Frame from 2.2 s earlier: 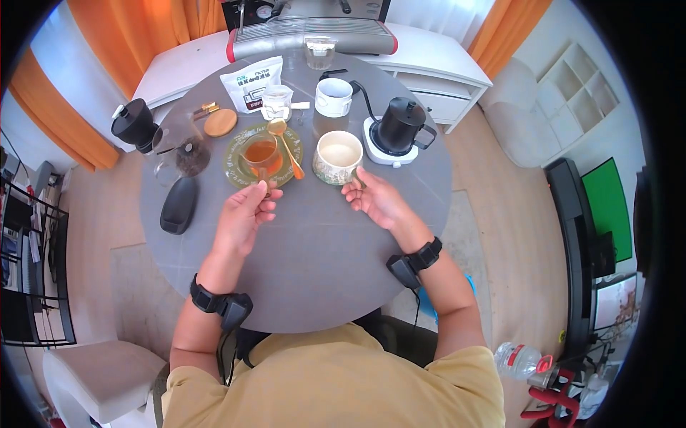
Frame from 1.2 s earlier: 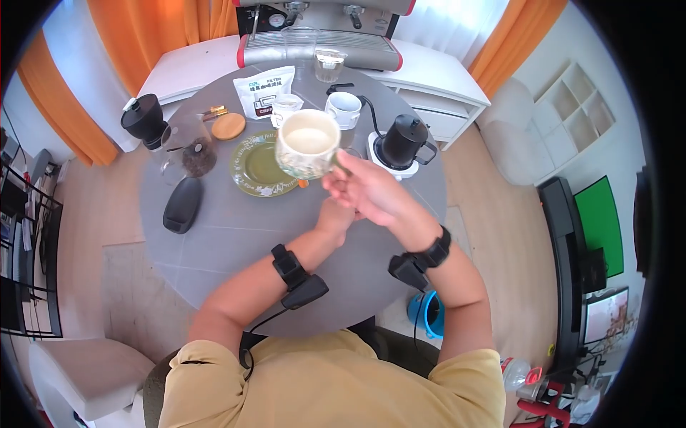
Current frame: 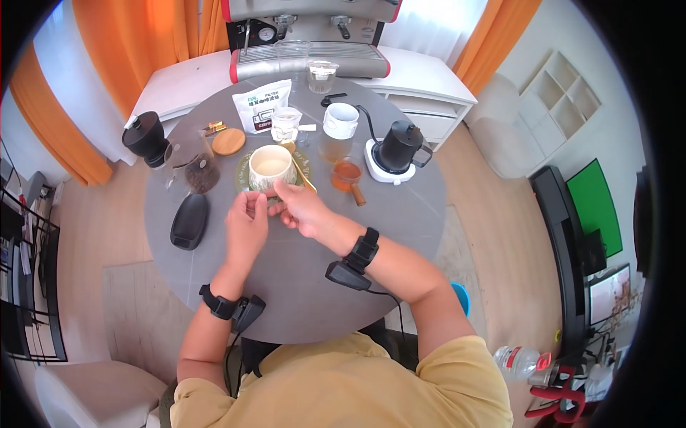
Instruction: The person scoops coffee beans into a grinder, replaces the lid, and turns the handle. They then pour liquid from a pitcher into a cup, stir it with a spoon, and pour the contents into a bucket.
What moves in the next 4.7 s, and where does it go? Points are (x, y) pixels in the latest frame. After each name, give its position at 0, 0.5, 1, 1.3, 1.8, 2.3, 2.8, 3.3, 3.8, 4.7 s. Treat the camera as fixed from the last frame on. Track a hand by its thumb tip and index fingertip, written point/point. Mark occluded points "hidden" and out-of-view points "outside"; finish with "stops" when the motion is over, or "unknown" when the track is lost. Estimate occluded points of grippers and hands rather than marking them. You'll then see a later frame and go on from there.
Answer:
white coffee dripper: (341, 120) (341, 120) (341, 115) (354, 149) (350, 156) stops
left hand: (265, 197)/(263, 199) (284, 185)/(271, 194) (277, 186)/(265, 196) (277, 186)/(264, 196) (278, 186)/(265, 194) (276, 186)/(265, 196) (276, 186)/(265, 195) (260, 183)/(250, 188) (253, 180)/(242, 178) (257, 198)/(265, 204)
right hand: (275, 183)/(269, 197) (353, 160)/(371, 151) (329, 123)/(357, 101) (348, 159)/(363, 127) (355, 192)/(374, 176) (356, 192)/(368, 197) (309, 177)/(314, 190) (305, 178)/(307, 190) (305, 183)/(311, 196) (350, 191)/(360, 197)

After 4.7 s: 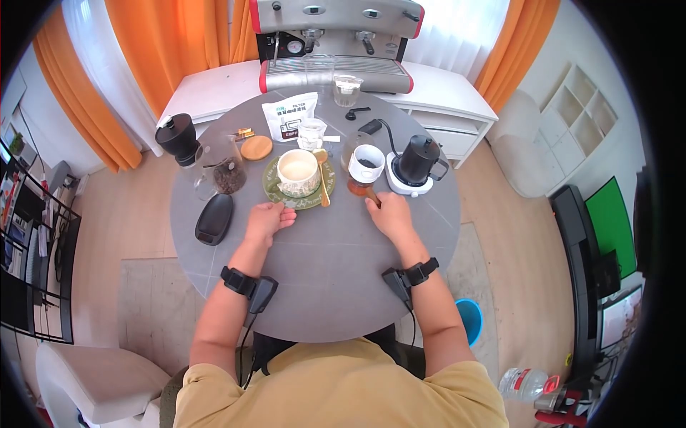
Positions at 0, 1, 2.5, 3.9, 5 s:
black manual coffee grinder: (179, 140) (179, 140) (179, 140) (179, 138) (318, 248)
round black grinder lid: (174, 127) (174, 127) (174, 127) (174, 129) (320, 241)
small white grinder knob: (164, 121) (164, 121) (164, 121) (166, 121) (305, 229)
left hand: (281, 202)/(288, 208) (277, 218)/(280, 231) (223, 236)/(192, 219) (203, 149)/(193, 141) (339, 278)/(328, 246)
right hand: (368, 200)/(378, 206) (390, 210)/(402, 221) (405, 267)/(411, 284) stops

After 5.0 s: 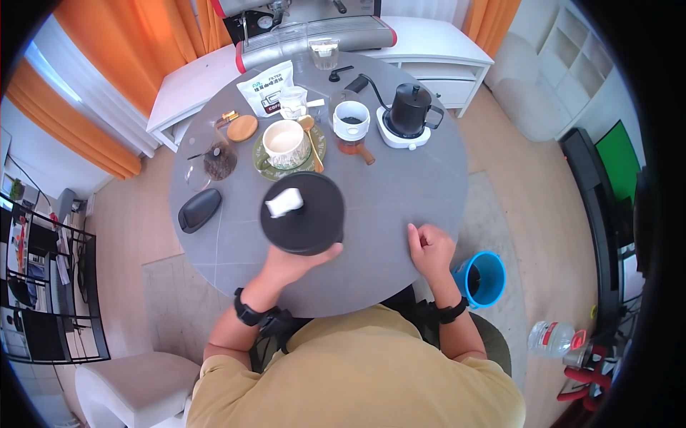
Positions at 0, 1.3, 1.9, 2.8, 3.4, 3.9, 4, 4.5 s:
black manual coffee grinder: (303, 219) (337, 218) (341, 217) stops
round black grinder lid: (302, 212) (339, 211) (344, 211) (421, 136) (423, 185) stops
small white grinder knob: (284, 202) (359, 181) (399, 215) stops
left hand: (335, 247)/(320, 215) (366, 237)/(348, 201) (361, 243)/(348, 210) (364, 243)/(345, 205) (364, 243)/(346, 206) (359, 245)/(336, 198) (348, 250)/(328, 200) (192, 177)/(186, 177)
right hand: (413, 227)/(422, 244) (348, 193)/(354, 177) (401, 225)/(406, 207) (420, 146)/(415, 122) (433, 186)/(451, 179) (355, 263)/(352, 209) (341, 264)/(340, 209) (334, 264)/(337, 203)

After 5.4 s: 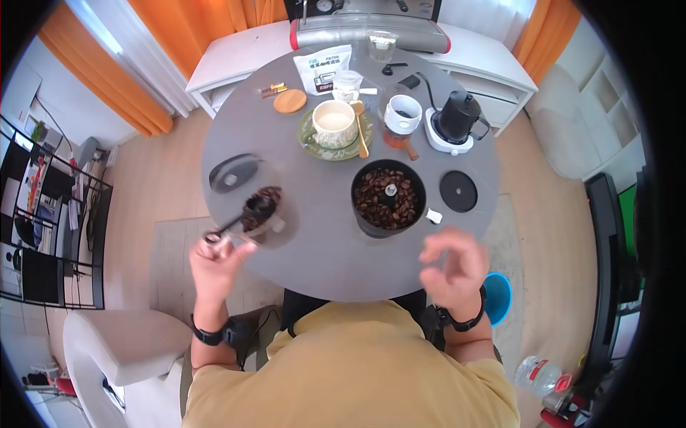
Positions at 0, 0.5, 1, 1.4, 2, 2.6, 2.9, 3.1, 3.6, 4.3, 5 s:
round black grinder lid: (459, 192) (459, 192) (459, 192) (459, 192) (459, 192) (459, 192) (459, 192) (459, 192) (459, 192) (461, 190) (470, 166)
glass pitcher of coffee beans: (250, 203) (305, 245) (309, 248) (307, 243) (310, 243) (307, 238) (308, 239) (305, 236) (237, 117) (248, 115) (244, 118)
black coffee scoop: (239, 218) (315, 254) (317, 255) (326, 256) (445, 197) (440, 195) (355, 244) (319, 255) (245, 99) stops
left hand: (248, 241)/(220, 257) (285, 282)/(265, 291) (279, 282)/(272, 282) (289, 280)/(257, 288) (288, 279)/(257, 286) (288, 276)/(251, 282) (289, 276)/(251, 282) (287, 277)/(249, 281) (233, 134)/(210, 149) (238, 126)/(223, 135) (337, 223)/(336, 160)
right hand: (405, 281)/(424, 230) (329, 283)/(327, 267) (352, 271)/(343, 265) (367, 257)/(361, 253) (487, 224)/(484, 216) (486, 245)/(476, 232) (415, 263)/(409, 250) (364, 279)/(363, 249) (445, 241)/(450, 231) (455, 205)/(478, 182) (455, 170)/(476, 142)

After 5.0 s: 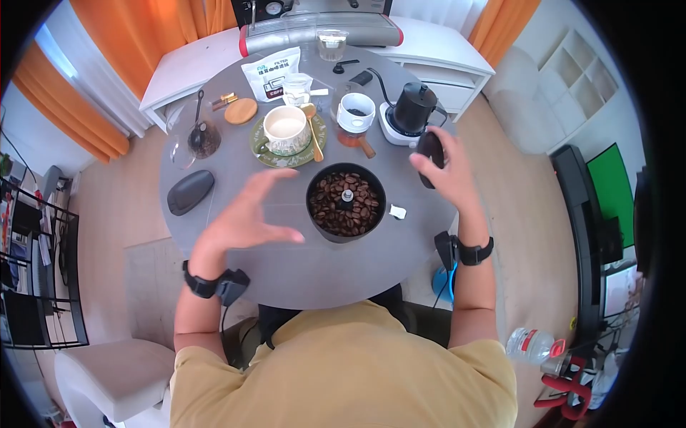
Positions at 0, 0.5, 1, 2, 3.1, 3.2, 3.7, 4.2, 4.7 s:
black manual coffee grinder: (346, 202) (347, 204) (345, 205) (346, 207) (339, 207) (340, 206) (341, 207) (347, 225) (344, 235)
round black grinder lid: (430, 158) (348, 197) (344, 198) (349, 200) (349, 200) (349, 200) (349, 200) (362, 219) (366, 230)
small white grinder knob: (398, 212) (398, 212) (398, 212) (399, 211) (336, 201) (335, 196) (333, 195) (371, 206) (391, 232)
left hand: (297, 234)/(289, 169) (352, 244)/(353, 184) (354, 245)/(357, 182) (348, 247)/(350, 190) (350, 242)/(353, 193) (351, 243)/(353, 193) (352, 243)/(355, 196) (352, 246)/(345, 197) (339, 260)/(339, 217)
right hand: (414, 164)/(434, 133) (350, 248)/(374, 190) (351, 241)/(349, 177) (397, 221)/(398, 204) (362, 203)/(353, 190) (356, 205)/(347, 186) (348, 212)/(359, 182) (365, 221)/(405, 221) (389, 248)/(407, 197)

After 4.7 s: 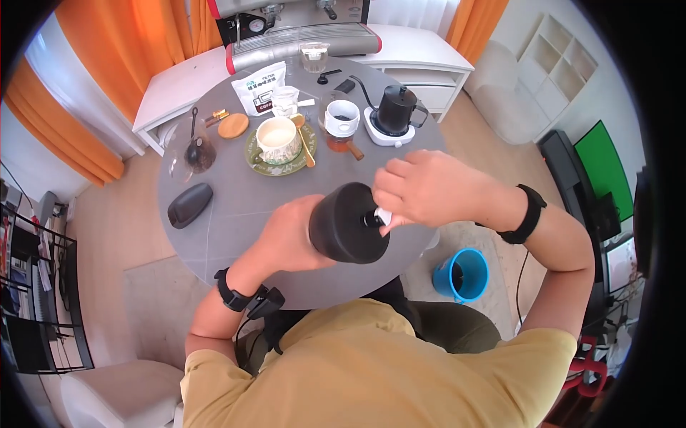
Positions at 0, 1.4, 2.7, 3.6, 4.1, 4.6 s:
black manual coffee grinder: (340, 225) (329, 224) (323, 222) (321, 213) (328, 215) (333, 207)
round black grinder lid: (360, 221) (353, 221) (341, 218) (337, 202) (345, 208) (348, 198)
small white grinder knob: (383, 216) (374, 217) (361, 202) (354, 195) (360, 208) hidden
left hand: (337, 252)/(333, 211) (326, 245)/(318, 204) (321, 249)/(315, 207) (317, 253)/(323, 208) (323, 252)/(324, 212) (332, 234)/(319, 200)
right hand: (382, 232)/(394, 185) (373, 231)/(387, 196) (362, 217)/(390, 194) (368, 211)/(369, 176) (363, 216)/(378, 187) (345, 170)/(387, 207)

